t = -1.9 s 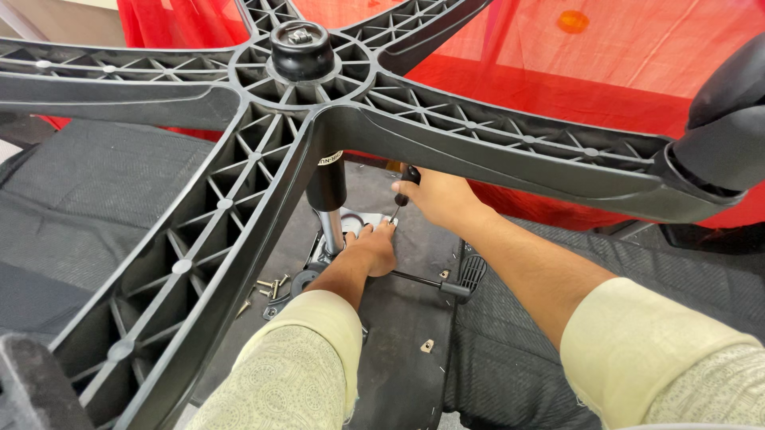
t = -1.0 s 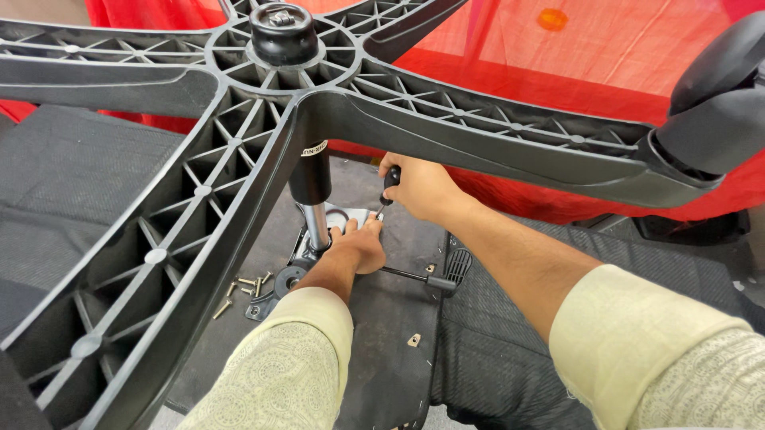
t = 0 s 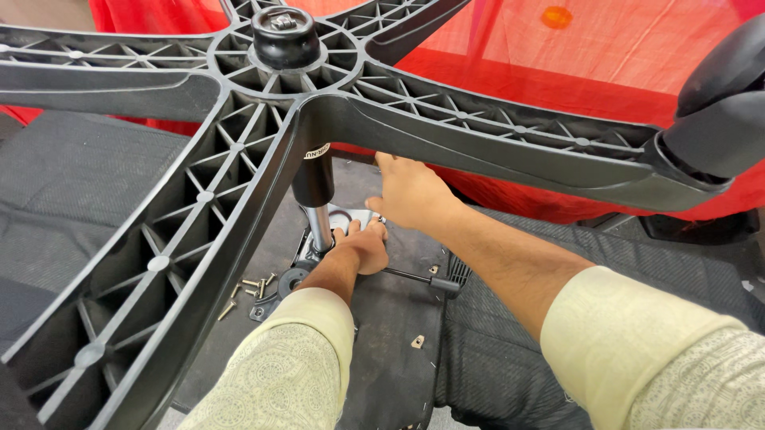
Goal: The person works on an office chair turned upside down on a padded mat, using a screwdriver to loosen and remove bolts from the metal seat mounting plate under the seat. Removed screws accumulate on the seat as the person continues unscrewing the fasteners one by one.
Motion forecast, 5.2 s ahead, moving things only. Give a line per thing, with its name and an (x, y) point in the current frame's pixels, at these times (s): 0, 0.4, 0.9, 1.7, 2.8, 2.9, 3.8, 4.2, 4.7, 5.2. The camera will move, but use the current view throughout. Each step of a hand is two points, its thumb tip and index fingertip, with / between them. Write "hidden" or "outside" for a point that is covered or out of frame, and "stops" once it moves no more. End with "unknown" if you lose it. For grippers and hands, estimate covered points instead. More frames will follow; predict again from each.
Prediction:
black-handled screwdriver: (381, 213) (384, 205) (385, 200) (388, 199) (380, 190) stops
left hand: (373, 255)/(384, 238) (372, 255)/(385, 237) (372, 255)/(384, 240) (371, 255)/(385, 239) (370, 256)/(383, 237) (370, 256)/(383, 237) (368, 256)/(384, 238) (367, 258)/(384, 238) (372, 260)/(386, 239) (374, 261)/(379, 220)
right hand: (373, 201)/(383, 166) (386, 188)/(379, 160) (375, 181)/(380, 149) (387, 189)/(394, 168) (378, 195)/(373, 174) (366, 192)/(380, 172) (367, 188)/(373, 155) (358, 185)/(371, 176) (363, 194)/(372, 173) (372, 176)/(381, 159)

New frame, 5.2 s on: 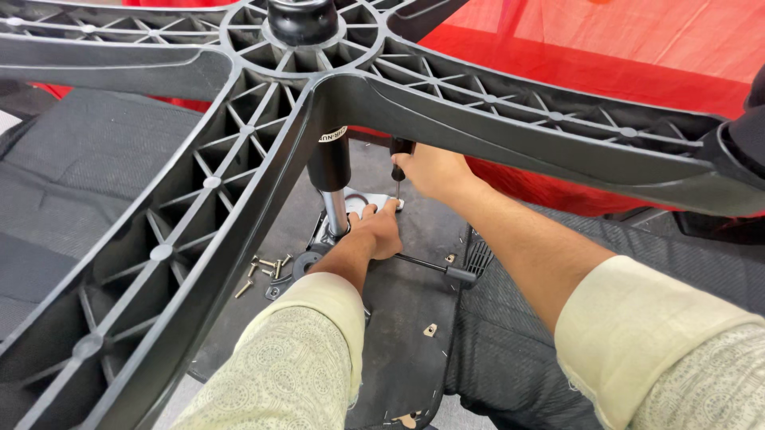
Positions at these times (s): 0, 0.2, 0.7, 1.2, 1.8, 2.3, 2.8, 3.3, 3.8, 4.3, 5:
left hand: (391, 246)/(398, 205) (389, 244)/(400, 203) (384, 195)/(391, 181) (407, 178)/(404, 164) (406, 178)/(399, 172) (398, 171)/(401, 158) (408, 178)/(403, 161) (410, 183)/(405, 162) (409, 181)/(407, 166) (407, 182)/(402, 166) (416, 230)/(401, 203)
right hand: (394, 159)/(404, 141) (400, 157)/(403, 137) (398, 161)/(403, 137) (387, 160)/(398, 143) (384, 161)/(390, 139) (386, 160)/(384, 138) (396, 160)/(387, 142) (394, 153)/(399, 135) (391, 154)/(408, 138) (385, 154)/(393, 133) (401, 162)/(404, 145)

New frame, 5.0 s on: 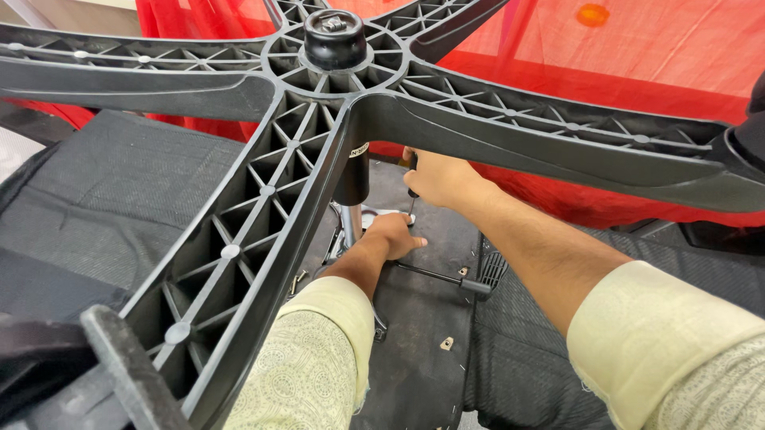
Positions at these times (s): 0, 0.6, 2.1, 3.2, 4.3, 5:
left hand: (425, 244)/(408, 218) (430, 265)/(412, 243) (428, 271)/(414, 252) (427, 274)/(415, 251) (427, 274)/(419, 255) (429, 274)/(419, 257)
right hand: (410, 178)/(411, 162) (410, 181)/(417, 163) (418, 194)/(418, 162) (395, 181)/(417, 158) (418, 195)/(415, 172) (423, 194)/(421, 170)

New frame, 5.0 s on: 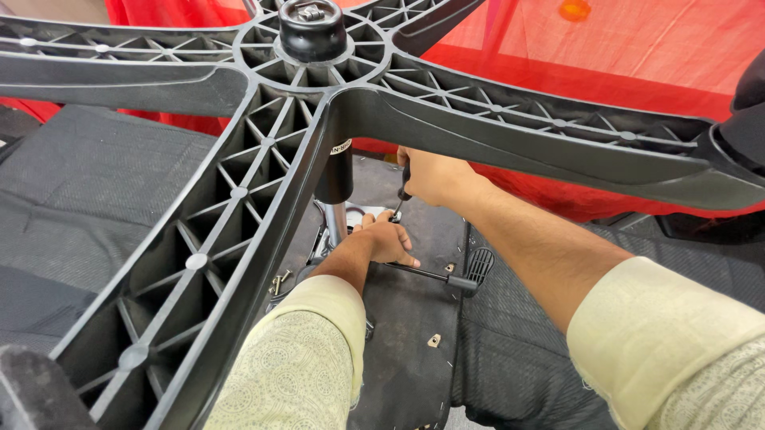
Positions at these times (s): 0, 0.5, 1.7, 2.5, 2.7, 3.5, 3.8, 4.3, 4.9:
right hand: (410, 189)/(408, 165) (402, 177)/(409, 156) (389, 191)/(401, 145) (386, 184)/(395, 132) (396, 171)/(403, 150) (401, 169)/(406, 156) (412, 183)/(401, 162) (401, 173)/(406, 151) (391, 169)/(411, 155)

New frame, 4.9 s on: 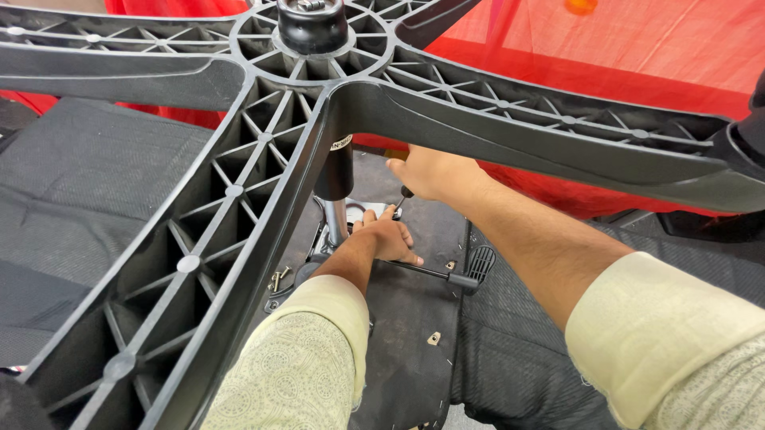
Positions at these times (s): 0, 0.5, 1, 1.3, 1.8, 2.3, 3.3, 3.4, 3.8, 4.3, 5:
left hand: (421, 267)/(409, 246) (423, 266)/(412, 248) (422, 266)/(410, 250) (421, 263)/(409, 249) (417, 256)/(401, 217) (406, 247)/(396, 213) (402, 245)/(392, 218) (402, 245)/(392, 216) (405, 246)/(389, 216) (401, 247)/(394, 213) (398, 249)/(396, 213)
right hand: (394, 167)/(414, 152) (415, 180)/(401, 155) (403, 172)/(407, 146) (424, 185)/(426, 169) (415, 170)/(425, 159) (408, 186)/(408, 153) (393, 165)/(405, 149) (399, 175)/(411, 165) (407, 187)/(402, 169) (404, 181)/(409, 164) (409, 163)/(420, 156)

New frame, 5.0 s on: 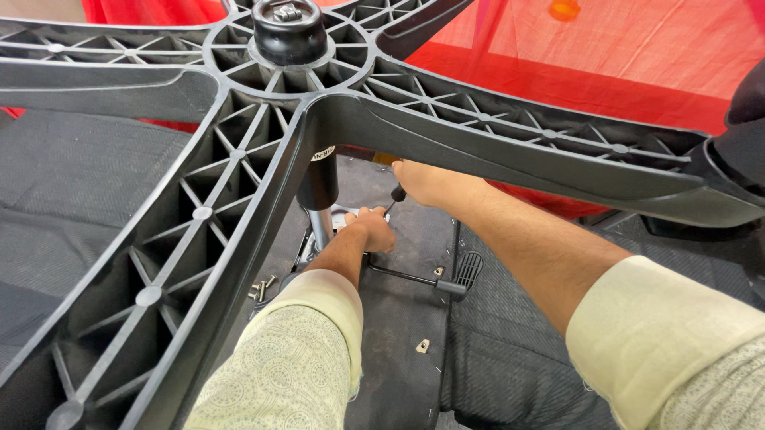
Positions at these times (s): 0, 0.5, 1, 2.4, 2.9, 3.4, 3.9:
right hand: (394, 165)/(406, 157) (391, 190)/(398, 158) (394, 175)/(411, 165) (402, 173)/(416, 162) (400, 188)/(391, 157) (398, 190)/(408, 161) (378, 174)/(390, 159)

